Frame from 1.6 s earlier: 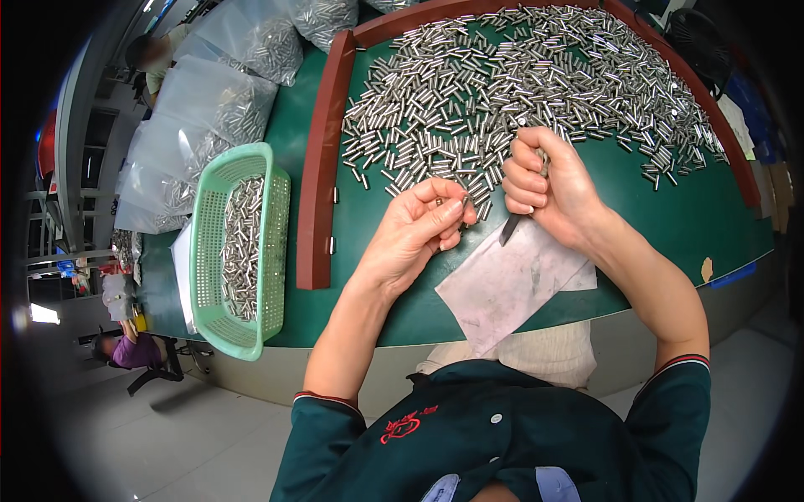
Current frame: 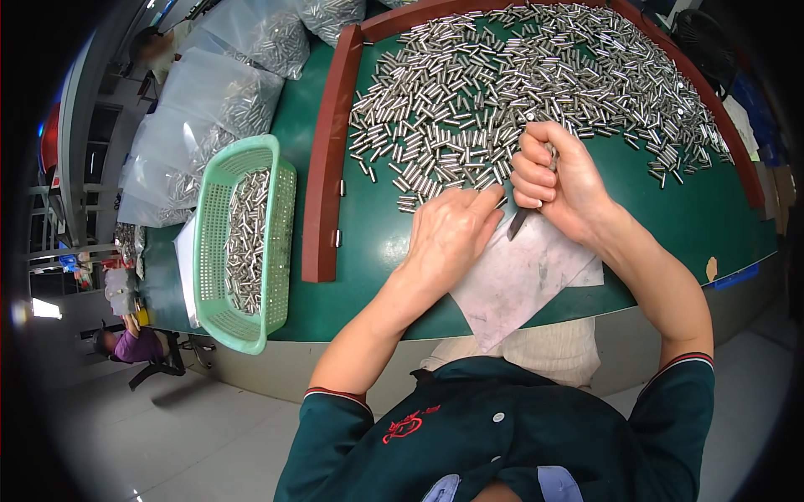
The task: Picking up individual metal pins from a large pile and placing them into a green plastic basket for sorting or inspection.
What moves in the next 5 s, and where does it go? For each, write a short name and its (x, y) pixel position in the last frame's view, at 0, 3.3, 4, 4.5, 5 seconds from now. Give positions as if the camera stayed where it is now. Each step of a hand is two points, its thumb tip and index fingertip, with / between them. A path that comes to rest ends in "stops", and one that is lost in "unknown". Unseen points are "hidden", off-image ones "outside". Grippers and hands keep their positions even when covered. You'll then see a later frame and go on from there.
left hand: (490, 216)/(492, 198) (477, 220)/(469, 208) stops

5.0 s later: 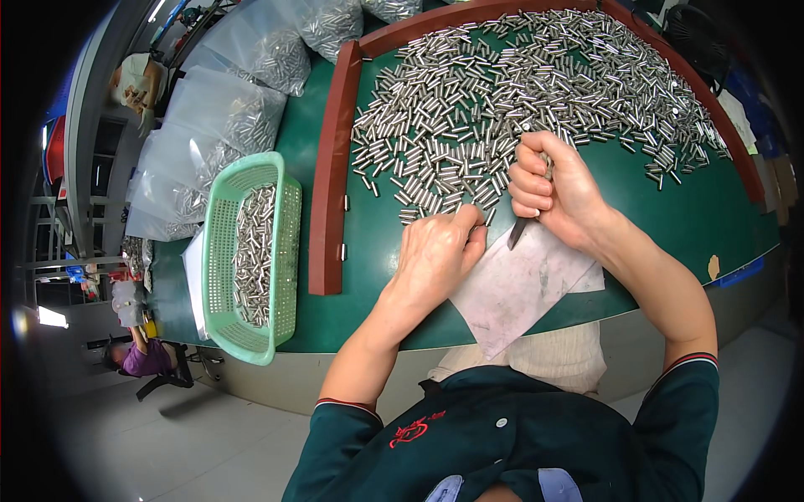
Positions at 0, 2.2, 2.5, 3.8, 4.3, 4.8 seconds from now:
left hand: (474, 231)/(472, 224) (457, 202)/(475, 200) (454, 197)/(477, 203) (457, 202)/(460, 222) (476, 216)/(476, 244) (493, 245)/(485, 241)

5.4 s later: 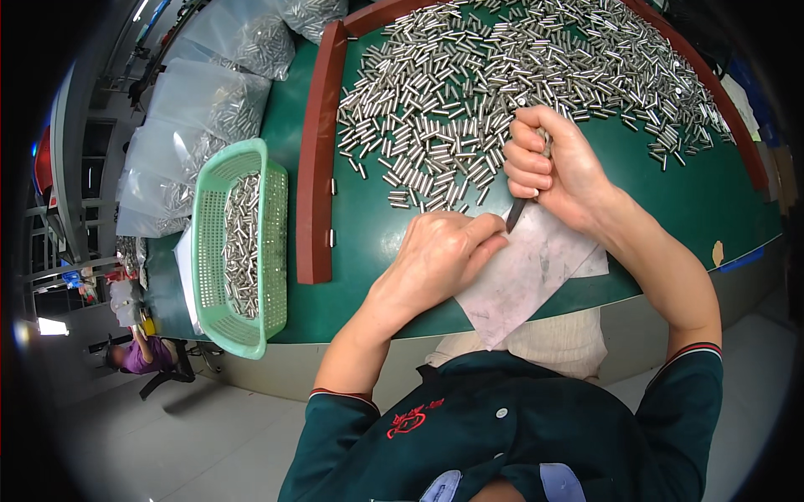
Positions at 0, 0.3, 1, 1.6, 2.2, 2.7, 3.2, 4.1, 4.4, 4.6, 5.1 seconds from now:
dark metal scraper blade: (516, 213) (516, 213) (522, 184) (523, 181) (522, 182) (522, 183) (541, 172) (541, 194) (542, 195) (542, 194) hidden
small steel pin: hidden hidden hidden (474, 173) (483, 173) (478, 174) (511, 205) (513, 205) (514, 205) (514, 205) hidden
left hand: (493, 243)/(487, 234) (479, 227)/(475, 223) (487, 196)/(477, 187) (461, 167)/(470, 170) (479, 180)/(480, 172) (476, 179)/(484, 179) (511, 212)/(501, 207) unknown

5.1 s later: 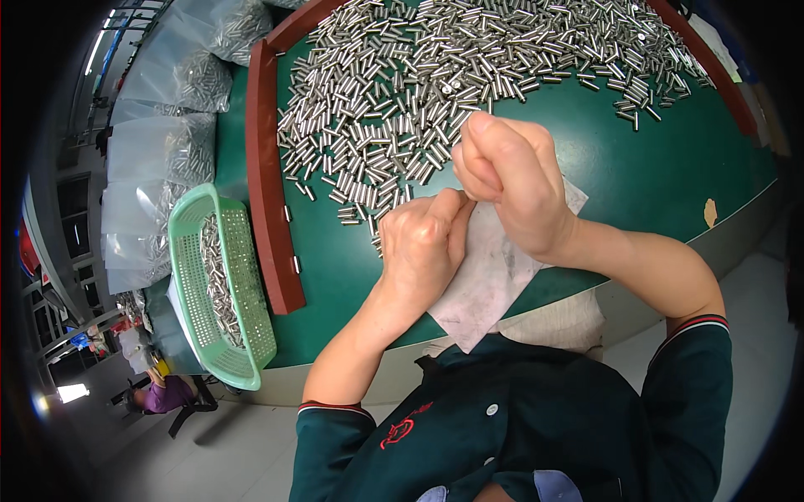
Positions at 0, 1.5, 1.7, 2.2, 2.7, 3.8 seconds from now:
small steel pin: hidden hidden hidden (408, 168) (426, 191) (413, 181)
left hand: (464, 202)/(452, 215) (410, 225)/(401, 222) (419, 220)/(409, 216) (389, 170)/(404, 163) (412, 190)/(416, 190) (398, 171)/(432, 175)
right hand: (477, 121)/(499, 179) (478, 81)/(494, 149) (478, 98)/(495, 163) (474, 117)/(493, 176) (449, 141)/(474, 191) (449, 126)/(470, 179)

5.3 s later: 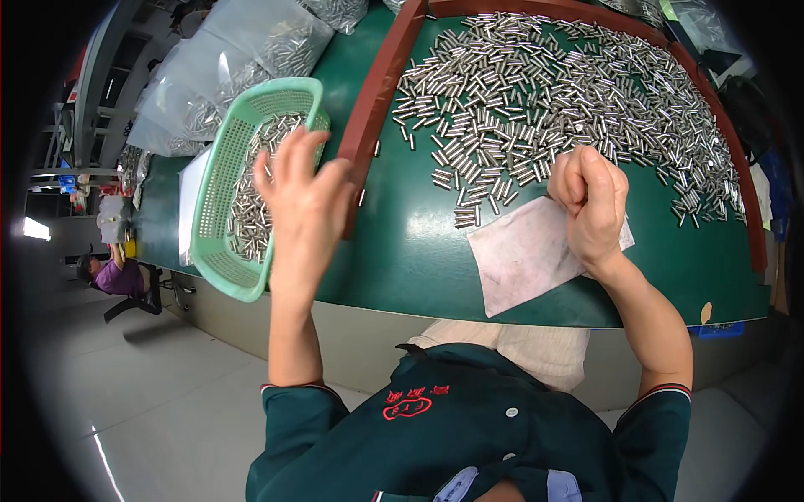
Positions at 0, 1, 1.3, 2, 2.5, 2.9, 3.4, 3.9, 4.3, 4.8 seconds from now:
small steel pin: (362, 197) (394, 205) (403, 207) (517, 176) (510, 174) (522, 205) (528, 220) (527, 221) (527, 221) hidden
left hand: (332, 189)/(335, 171) (349, 209)/(355, 203) (391, 218)/(390, 212) (509, 182)/(522, 179) (503, 185)/(517, 181) (516, 216)/(518, 204) (514, 227)/(509, 228) stops

